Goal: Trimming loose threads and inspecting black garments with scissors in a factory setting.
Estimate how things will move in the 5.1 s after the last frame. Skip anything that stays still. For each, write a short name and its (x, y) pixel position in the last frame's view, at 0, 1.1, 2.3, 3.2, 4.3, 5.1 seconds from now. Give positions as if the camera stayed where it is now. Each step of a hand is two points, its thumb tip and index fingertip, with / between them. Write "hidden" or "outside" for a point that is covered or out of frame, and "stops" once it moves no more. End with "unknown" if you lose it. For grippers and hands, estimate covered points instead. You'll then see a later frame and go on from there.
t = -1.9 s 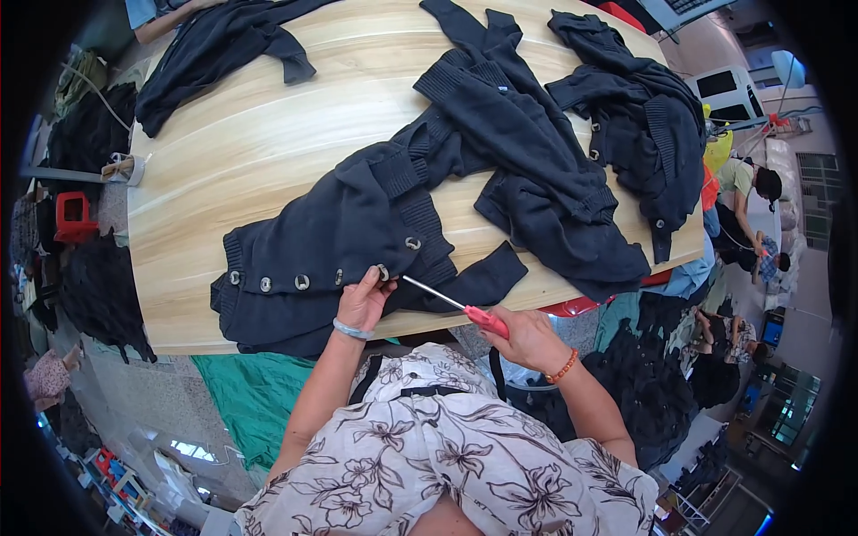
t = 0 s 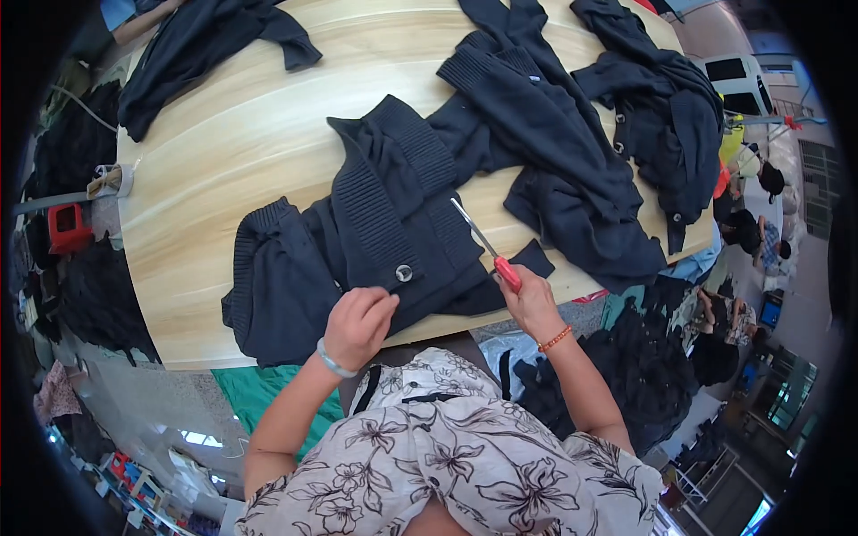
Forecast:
red-handled trimming tool: (500, 264) (487, 278) (412, 232) (379, 31) (359, 221) (316, 232)
black buttoned cardigan: (369, 234) (365, 232) (303, 223) (300, 179) (311, 175) (281, 200)
left hand: (388, 313)/(394, 299) (344, 252)/(351, 236) (231, 307)/(222, 298) (168, 247)/(178, 245) (203, 231)/(202, 207) (243, 266)/(235, 257)
right hand: (501, 279)/(505, 272) (484, 299)/(506, 299) (412, 276)/(426, 251) (394, 69)/(406, 63) (376, 263)/(385, 247) (319, 271)/(324, 258)

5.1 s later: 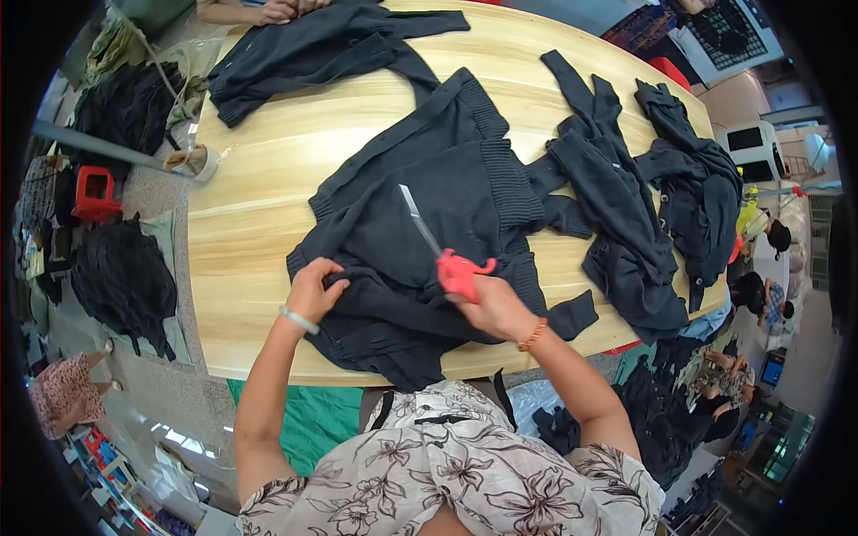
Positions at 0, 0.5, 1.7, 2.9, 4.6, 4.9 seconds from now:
red-handled trimming tool: (449, 264) (475, 241) (573, 233) (498, 258) (515, 30) (459, 83)
black buttoned cardigan: (409, 228) (407, 228) (423, 219) (416, 248) (395, 122) (350, 141)
left hand: (345, 283)/(337, 273) (283, 322)/(279, 313) (522, 215)/(520, 185) (367, 246)/(352, 203) (264, 94)/(252, 77) (249, 140)/(220, 123)
right hand: (449, 299)/(451, 288) (484, 287)/(488, 275) (583, 254)/(585, 244) (514, 278)/(514, 256) (538, 66)/(533, 37) (468, 128)/(477, 90)

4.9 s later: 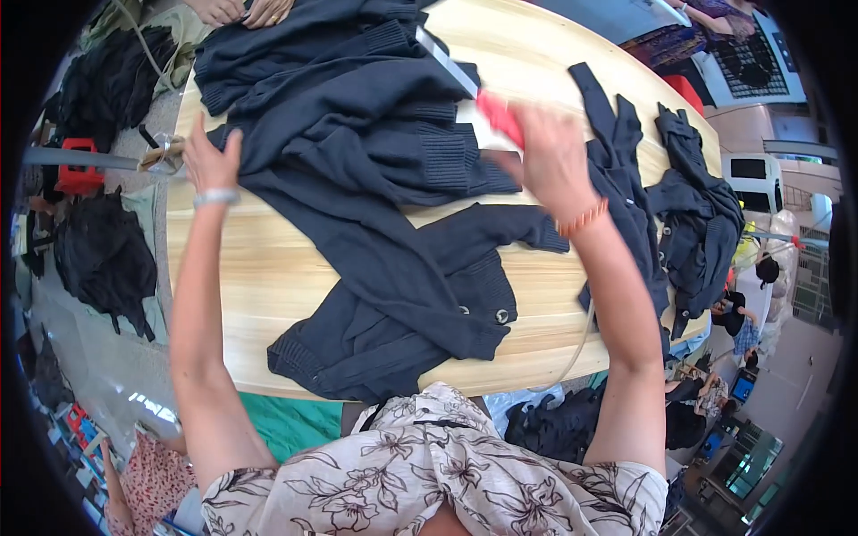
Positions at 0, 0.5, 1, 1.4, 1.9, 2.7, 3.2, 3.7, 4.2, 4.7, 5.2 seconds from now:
red-handled trimming tool: (488, 105) (452, 257) (522, 277) (539, 300) (528, 326) hidden hidden hidden (479, 351) (466, 377) (488, 374)
black buttoned cardigan: (349, 141) (342, 151) (379, 127) stops
black buttoned cardigan: (375, 335) (395, 325) (456, 290) (483, 301) (498, 325) (481, 302) (489, 293) (494, 290) (498, 308) (463, 319) (472, 322)
left hand: (235, 136)/(203, 116) (390, 368)/(392, 333) (413, 325)/(438, 298) (366, 323)/(373, 295) (347, 304)/(354, 296) (339, 318)/(337, 303) (341, 317)/(341, 305) (337, 313)/(338, 301) (393, 336)/(386, 324) (386, 342)/(380, 338) (427, 354)/(422, 340)
right hand: (490, 159)/(507, 117) (480, 270)/(472, 242) (527, 308)/(534, 279) (548, 321)/(551, 303) (544, 337)/(542, 324) (435, 368)/(433, 357) (447, 356)/(449, 346) (437, 363)/(440, 355) (498, 363)/(498, 351) (488, 386)/(491, 375) (509, 384)/(510, 374)

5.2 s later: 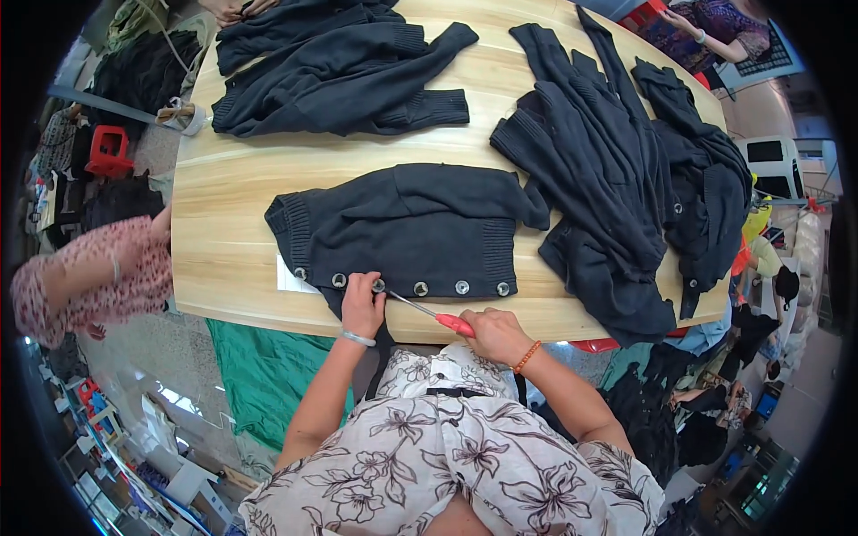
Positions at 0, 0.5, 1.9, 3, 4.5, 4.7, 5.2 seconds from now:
red-handled trimming tool: (444, 319) (479, 324) (532, 338) (495, 259) (537, 178) (548, 158) (560, 227)
black buttoned cardigan: (402, 234) (411, 235) (431, 237) (397, 234) (414, 205) (406, 205) (392, 199)
left hand: (384, 295)/(378, 276) (420, 299)/(419, 277) (495, 294)/(506, 279) (309, 276)/(324, 258) (278, 176)/(286, 170) (301, 158)/(294, 129) (487, 213)/(494, 182)
right hand: (467, 333)/(470, 323) (493, 341)/(495, 331) (537, 358)/(543, 353) (505, 294)/(511, 278) (540, 215)/(544, 211) (553, 194)/(564, 195) (557, 258)/(568, 249)

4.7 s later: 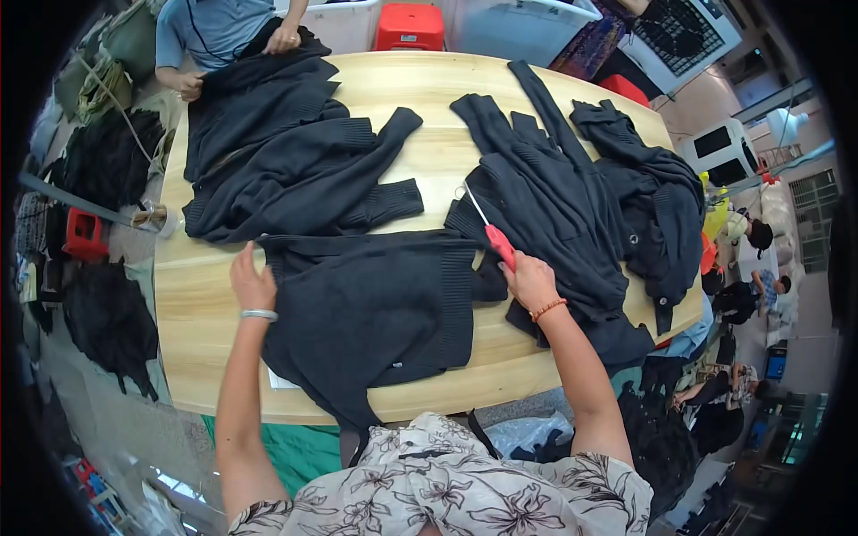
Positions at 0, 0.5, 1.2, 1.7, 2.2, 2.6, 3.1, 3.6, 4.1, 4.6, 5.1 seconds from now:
red-handled trimming tool: (492, 233) (514, 294) (328, 320) (484, 313) (424, 397) (371, 375) (385, 209) (566, 325) (621, 314) (520, 298) (562, 293)
black buttoned cardigan: (369, 306) (356, 303) (342, 300) (332, 317) (370, 312) (365, 334) (267, 123) (294, 183) stops
black buttoned cardigan: (550, 214) (550, 214) (550, 214) (550, 214) (550, 214) (550, 214) (550, 214) (550, 214) (541, 228) (483, 231) (464, 230)
pile of black cardigans: (603, 332) (603, 332) (603, 332) (603, 332) (603, 332) (603, 332) (603, 332) (603, 332) (587, 330) (523, 342) (482, 354)
left hand: (266, 271)/(255, 244) (444, 295)/(445, 266) (454, 299)/(456, 267) (433, 297)/(430, 269) (308, 310)/(292, 297) (282, 372)/(262, 287) (93, 162)/(101, 146) (310, 270)/(307, 246) (562, 321)/(591, 284) (451, 311)/(474, 293) (414, 327)/(427, 290)
right hand: (501, 266)/(513, 263) (516, 323)/(526, 312) (359, 329)/(367, 311) (491, 332)/(494, 319) (441, 408)/(432, 393) (383, 389)/(376, 364) (423, 227)/(423, 219) (545, 339)/(546, 348) (608, 323)/(610, 328) (527, 321)/(531, 318) (541, 309)/(554, 308)

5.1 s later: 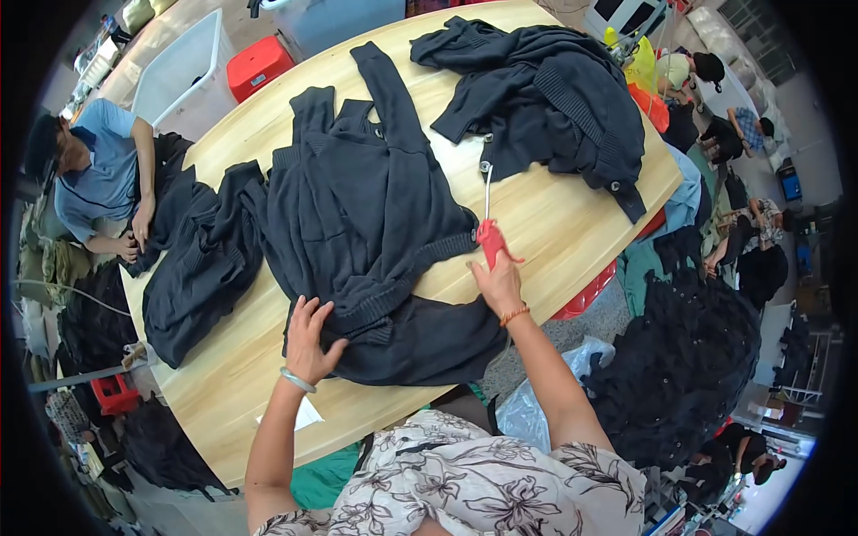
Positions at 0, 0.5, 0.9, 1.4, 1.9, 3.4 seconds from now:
red-handled trimming tool: (488, 234) (503, 206) (523, 217) (557, 146) (387, 203) (474, 262)
black buttoned cardigan: (369, 221) (378, 218) (426, 243) (277, 213) (390, 318) (416, 303)
pile of black cardigans: (409, 342) (316, 208) stops
left hand: (340, 340)/(329, 304) (391, 325)/(363, 275) (429, 283)/(432, 247) (95, 440)/(38, 310) (261, 385)/(252, 370) (293, 325)/(293, 311)
right hand: (470, 263)/(489, 254) (480, 238)/(491, 247) (473, 299)/(480, 252) (522, 195)/(534, 167) (395, 249)/(406, 230) (480, 283)/(486, 274)

